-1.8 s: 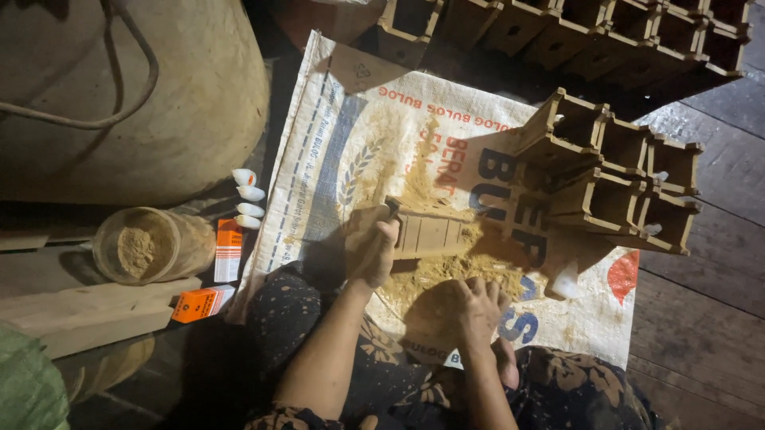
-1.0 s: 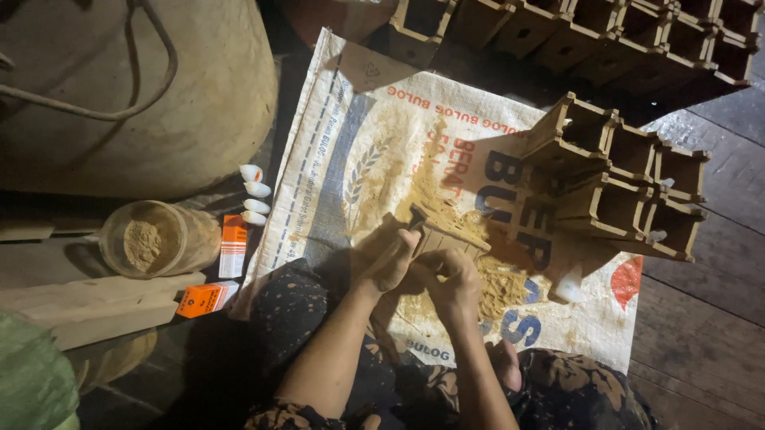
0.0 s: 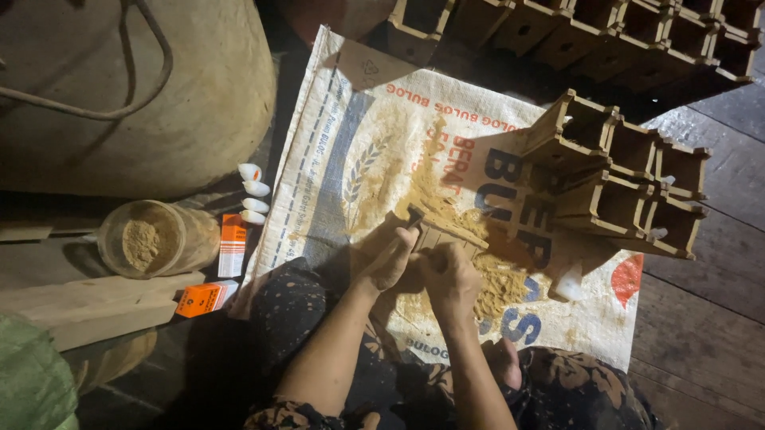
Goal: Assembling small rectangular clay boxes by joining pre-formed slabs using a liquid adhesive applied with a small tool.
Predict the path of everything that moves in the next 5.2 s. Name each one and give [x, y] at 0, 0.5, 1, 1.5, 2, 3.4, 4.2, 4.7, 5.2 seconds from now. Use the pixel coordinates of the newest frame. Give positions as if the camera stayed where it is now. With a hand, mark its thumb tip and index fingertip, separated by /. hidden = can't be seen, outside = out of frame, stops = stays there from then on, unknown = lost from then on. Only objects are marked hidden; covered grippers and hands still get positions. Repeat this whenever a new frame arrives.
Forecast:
small white glue bottle: [569, 283] [569, 283] [569, 283] [569, 283] [569, 283] [569, 283] [568, 283] [498, 283] [440, 285]
left hand: [418, 223]/[442, 214] [408, 227]/[435, 219] [401, 222]/[413, 225] [408, 221]/[414, 227] [379, 216]/[392, 230] [403, 239]/[414, 252] [407, 227]/[420, 234] [380, 226]/[378, 223] [401, 225]/[414, 246]
right hand: [420, 259]/[435, 257] [436, 256]/[443, 255] [469, 279]/[470, 274] [459, 276]/[459, 277] [430, 272]/[424, 256] [455, 238]/[467, 234] [555, 286]/[571, 288] [488, 294]/[503, 278] [437, 292]/[446, 274]

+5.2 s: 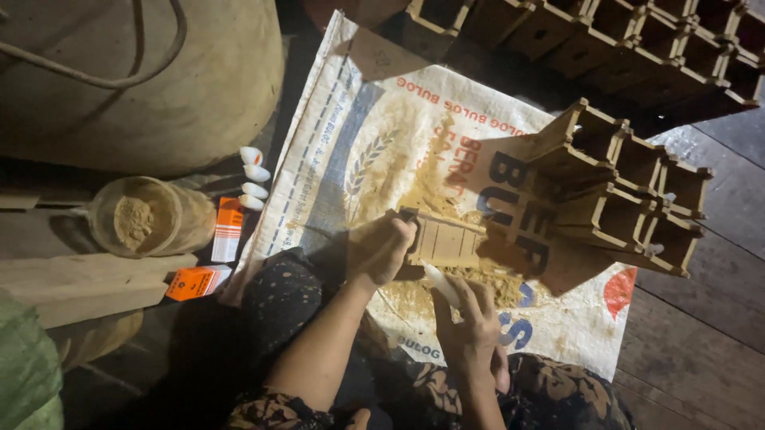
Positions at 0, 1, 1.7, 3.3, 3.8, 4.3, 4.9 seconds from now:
small rectangular tan box with grooved sides: [445, 241] [443, 242] [445, 243] [445, 242] [465, 253] [468, 275] [454, 238]
small white glue bottle: [443, 288] [430, 290] [430, 291] [578, 307] [615, 314] [508, 215] [367, 84]
left hand: [409, 223]/[417, 245] [412, 224]/[417, 245] [417, 228]/[426, 241] [398, 228]/[406, 225] [404, 229]/[417, 222] [436, 242]/[453, 249] [401, 242]/[385, 212]
right hand: [438, 294]/[449, 277] [425, 294]/[435, 280] [427, 296]/[434, 280] [585, 309]/[585, 303] [619, 310]/[622, 315] [455, 186]/[469, 184] [284, 159]/[278, 144]

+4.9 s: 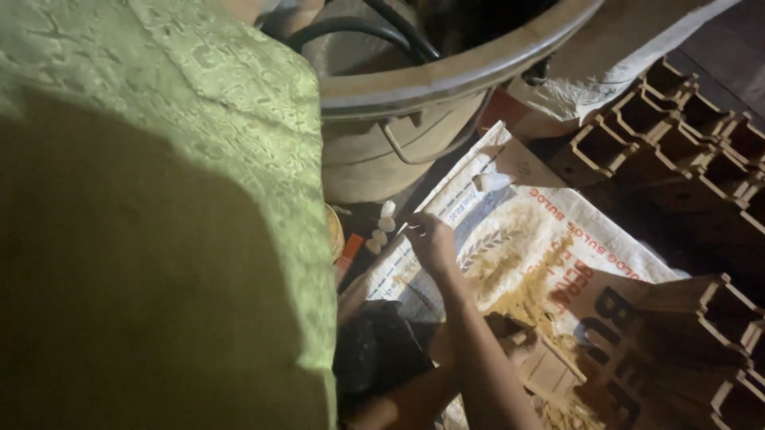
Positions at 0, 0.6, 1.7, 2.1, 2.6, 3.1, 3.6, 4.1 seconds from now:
small rectangular tan box with grooved sides: [547, 370] [551, 363] [565, 396] [569, 402] [579, 399] [559, 388] stops
small white glue bottle: [386, 223] [392, 220] outside outside outside outside outside outside
left hand: [494, 351]/[482, 314] [485, 322]/[471, 302] [541, 363]/[531, 387] [546, 363]/[527, 397] [553, 361]/[537, 387] [520, 349]/[525, 381] [524, 353]/[524, 378] [519, 357]/[539, 376]
right hand: [408, 233]/[408, 219] [389, 225]/[394, 212] outside outside outside outside outside/[547, 429] outside/[540, 428]

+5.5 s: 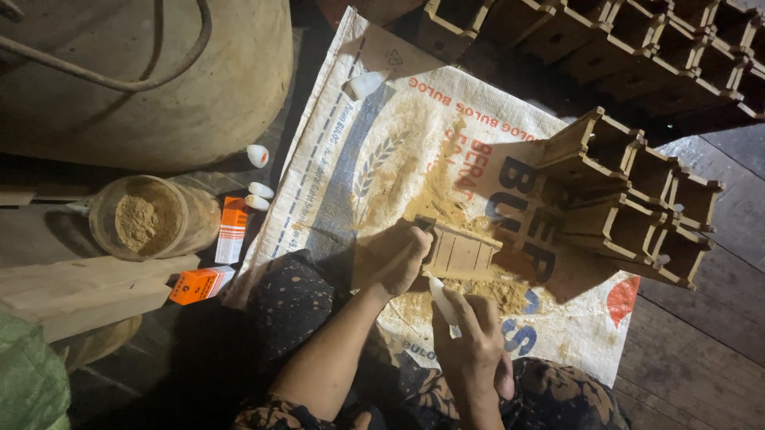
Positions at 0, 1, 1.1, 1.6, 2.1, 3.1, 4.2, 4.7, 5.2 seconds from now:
small rectangular tan box with grooved sides: [458, 252] [458, 252] [457, 252] [458, 253] [458, 254] [458, 254] [458, 255] [458, 265] [421, 287]
small white glue bottle: [443, 302] [451, 303] [452, 303] [463, 305] [470, 306] [485, 307] [505, 312] [527, 307] [506, 305]
left hand: [416, 233]/[429, 256] [414, 235]/[454, 239] [414, 235]/[453, 243] [416, 233]/[450, 248] [415, 234]/[444, 245] [416, 235]/[454, 233] [413, 237]/[450, 224] [433, 253]/[430, 254] [387, 287]/[392, 276]
right hand: [440, 307]/[448, 289] [446, 306]/[454, 291] [448, 306]/[456, 291] [456, 306]/[466, 292] [463, 305]/[475, 293] [477, 304]/[489, 293] [496, 305]/[509, 298] [521, 316]/[535, 313] [496, 321]/[514, 314]

